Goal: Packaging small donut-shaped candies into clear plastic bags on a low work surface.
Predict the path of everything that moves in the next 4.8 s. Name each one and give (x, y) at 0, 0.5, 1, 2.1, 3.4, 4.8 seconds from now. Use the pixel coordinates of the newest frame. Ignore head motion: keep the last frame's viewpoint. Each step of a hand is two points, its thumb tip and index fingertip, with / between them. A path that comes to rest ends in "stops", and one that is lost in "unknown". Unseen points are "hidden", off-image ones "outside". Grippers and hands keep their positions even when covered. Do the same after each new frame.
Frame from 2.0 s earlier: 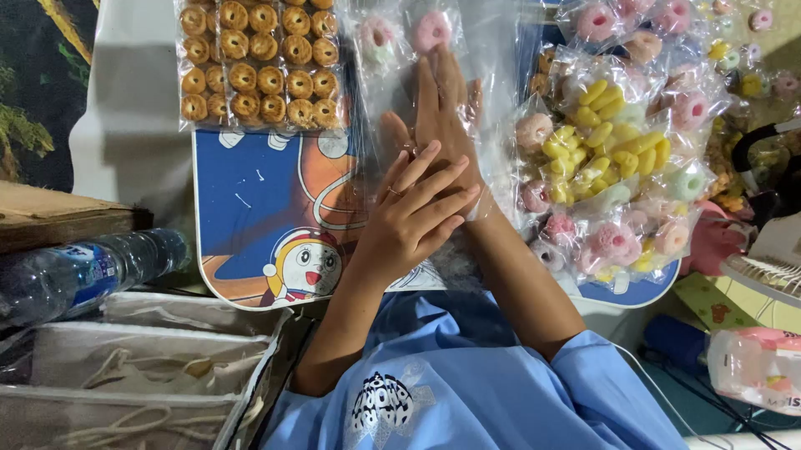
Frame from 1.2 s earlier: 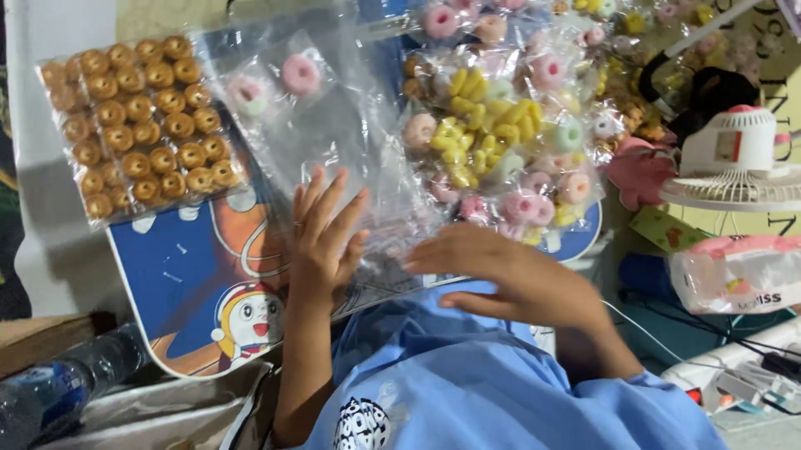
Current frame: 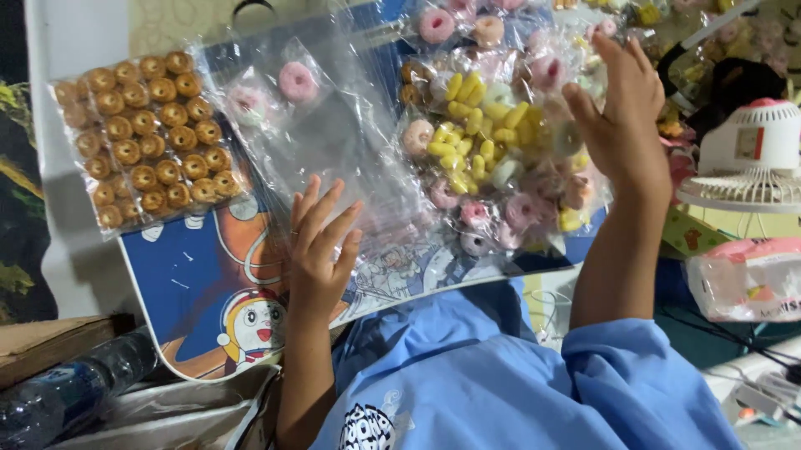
wrapped pink donut candy: (547, 74) (547, 74) (423, 96) (326, 131) (333, 127) (352, 106)
left hand: (353, 229)/(362, 208) (355, 229)/(364, 209) (350, 199)/(324, 132) (262, 120)/(271, 109) (289, 138)/(298, 127) (331, 143)/(332, 125)
right hand: (574, 91)/(596, 39) (585, 57)/(595, 16) (490, 84)/(497, 55) (357, 138)/(365, 101) (369, 135)/(375, 108) (381, 114)/(391, 109)

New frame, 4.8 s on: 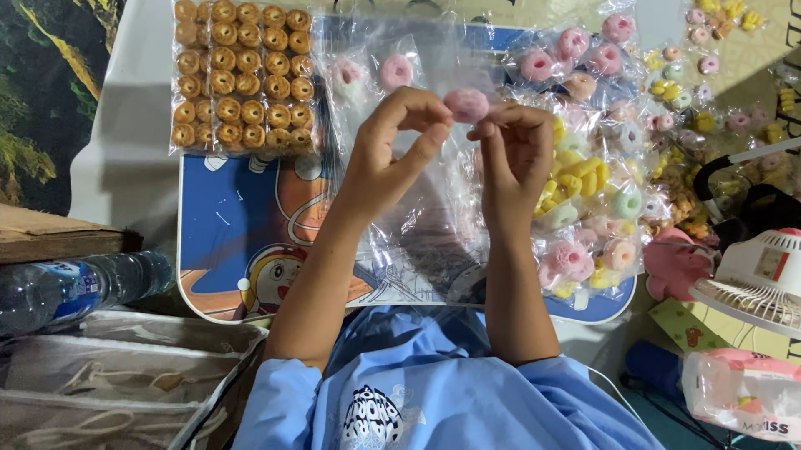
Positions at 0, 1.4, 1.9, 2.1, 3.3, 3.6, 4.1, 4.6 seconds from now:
wrapped pink donut candy: (466, 105) (450, 114) (450, 127) (453, 130) (455, 132) (454, 124) (450, 105) (451, 102)
left hand: (452, 128)/(453, 113) (442, 122)/(440, 101) (443, 125)/(443, 116) (445, 127)/(446, 118) (447, 129)/(445, 119) (445, 124)/(446, 113) (438, 119)/(438, 96) (431, 116)/(435, 94)
right hand: (489, 121)/(500, 119) (473, 128)/(474, 124) (479, 127)/(480, 125) (484, 123)/(485, 123) (504, 117)/(491, 117) (483, 125)/(481, 124) (473, 130)/(475, 100) (476, 126)/(477, 98)

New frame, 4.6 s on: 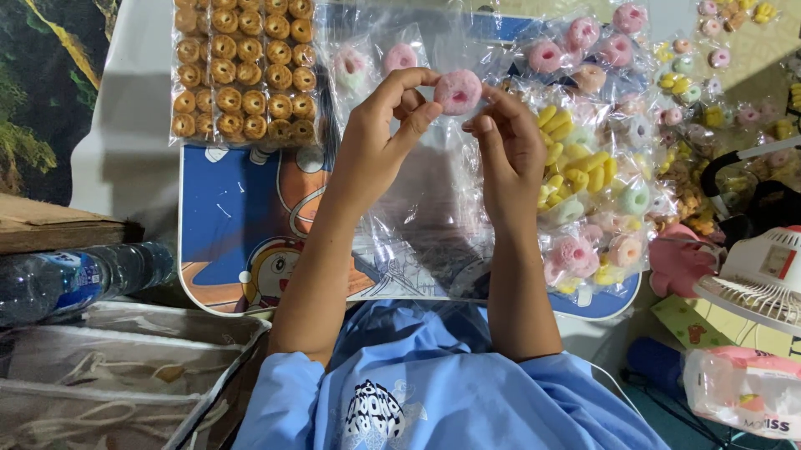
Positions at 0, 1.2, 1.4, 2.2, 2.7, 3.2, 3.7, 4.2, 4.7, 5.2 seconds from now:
clear plastic bag: (419, 162) (419, 162) (419, 162) (419, 162) (419, 162) (419, 162) (419, 162) (419, 162) (419, 162) (405, 151)
wrapped pink donut candy: (458, 93) (459, 123) (463, 126) (459, 130) (454, 136) (468, 138) (458, 101) (463, 99) (505, 92) (456, 241)
left hand: (437, 108)/(441, 84) (450, 119)/(447, 106) (452, 123)/(449, 111) (440, 112)/(439, 111) (437, 109)/(438, 105) (464, 153)/(452, 114) (447, 121)/(439, 92) (444, 118)/(444, 93) (430, 161)/(421, 93) (419, 212)/(409, 209)
right hand: (484, 118)/(484, 88) (495, 118)/(495, 115) (496, 117)/(497, 116) (501, 117)/(501, 116) (494, 118)/(496, 118) (518, 112)/(515, 119) (475, 124)/(485, 101) (488, 119)/(498, 102) (522, 115)/(532, 110) (487, 239)/(477, 220)

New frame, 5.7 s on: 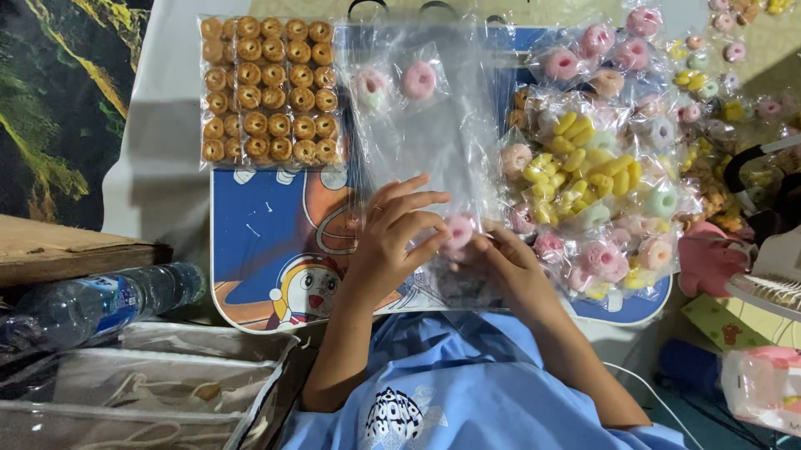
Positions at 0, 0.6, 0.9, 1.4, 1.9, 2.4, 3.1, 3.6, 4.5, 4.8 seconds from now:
wrapped pink donut candy: (457, 233) (432, 139) (432, 107) (420, 84) (421, 77) stops
left hand: (452, 234)/(445, 230) (456, 232)/(448, 227) (456, 234)/(449, 230) (452, 237)/(444, 233) (452, 236)/(445, 232) (460, 237)/(455, 232) (439, 101)/(440, 54) (431, 106)/(440, 66) (432, 107)/(442, 72) (434, 105)/(443, 75)
right hand: (477, 241)/(466, 228) (438, 161)/(443, 142) (434, 126)/(443, 97) (426, 109)/(443, 93) (426, 109)/(445, 90) (428, 145)/(456, 93) (396, 150)/(435, 94) (409, 127)/(439, 79) (406, 137)/(434, 92) (439, 166)/(424, 116)

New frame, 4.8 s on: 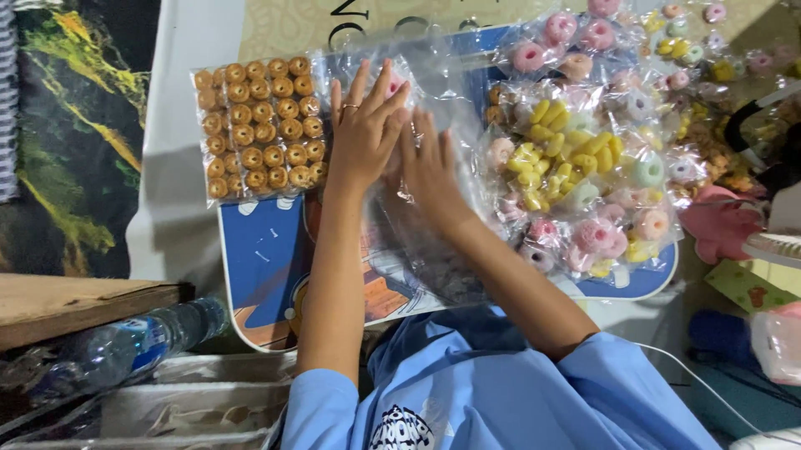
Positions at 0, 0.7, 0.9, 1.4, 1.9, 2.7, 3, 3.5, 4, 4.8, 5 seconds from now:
clear plastic bag: (419, 172) (430, 159) (427, 177) stops
wrapped pale green donut candy: (647, 170) (647, 170) (647, 170) (647, 170) (641, 171) (665, 142) (453, 138) (427, 135) (445, 117) (433, 132) (437, 136)
left hand: (406, 111)/(411, 82) (403, 101)/(415, 75) (404, 105)/(414, 80) (408, 107)/(416, 87) (408, 111)/(417, 82) (395, 106)/(398, 71) (424, 137)/(432, 91) (407, 121)/(403, 118) (427, 123)/(412, 96) (431, 128)/(423, 114) (435, 132)/(426, 122)
right hand: (426, 168)/(403, 123) (527, 263)/(506, 238) (680, 171)/(685, 140) (679, 169)/(671, 159) (675, 159)/(663, 165) (709, 118)/(690, 137) (483, 113)/(483, 125) (454, 122)/(458, 122) (467, 118)/(474, 105) (455, 123)/(464, 106) (449, 125)/(455, 116)

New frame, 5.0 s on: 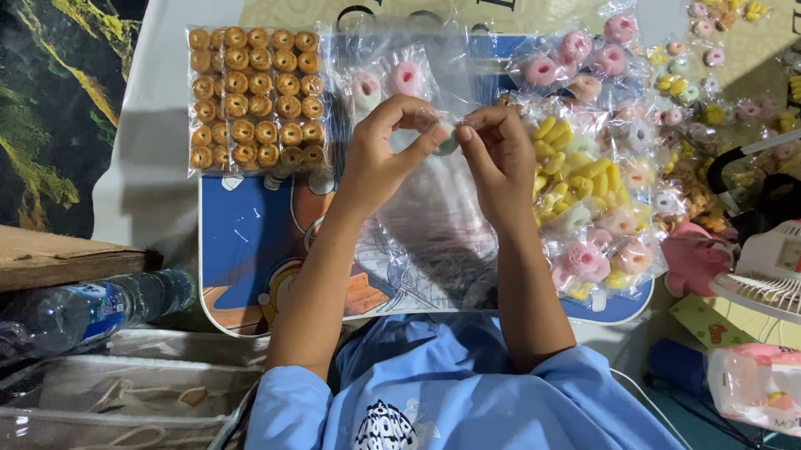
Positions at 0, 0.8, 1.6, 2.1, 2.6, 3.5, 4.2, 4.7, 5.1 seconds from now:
wrapped pale green donut candy: (444, 135) (443, 106) (440, 112) (441, 125) (434, 128) (448, 122) (467, 138) (449, 149) (444, 149)
left hand: (444, 131)/(436, 118) (437, 129)/(427, 107) (427, 117)/(423, 100) (433, 122)/(423, 90) (421, 113)/(423, 98) (424, 116)/(424, 106) (460, 158)/(453, 131) (437, 124)/(433, 123) (430, 119)/(428, 125)
right hand: (458, 126)/(464, 117) (453, 129)/(462, 123) (462, 124)/(473, 103) (464, 124)/(467, 121) (463, 127)/(464, 126) (482, 119)/(485, 109) (504, 114)/(499, 122) (479, 121)/(475, 131) (475, 124)/(476, 139)

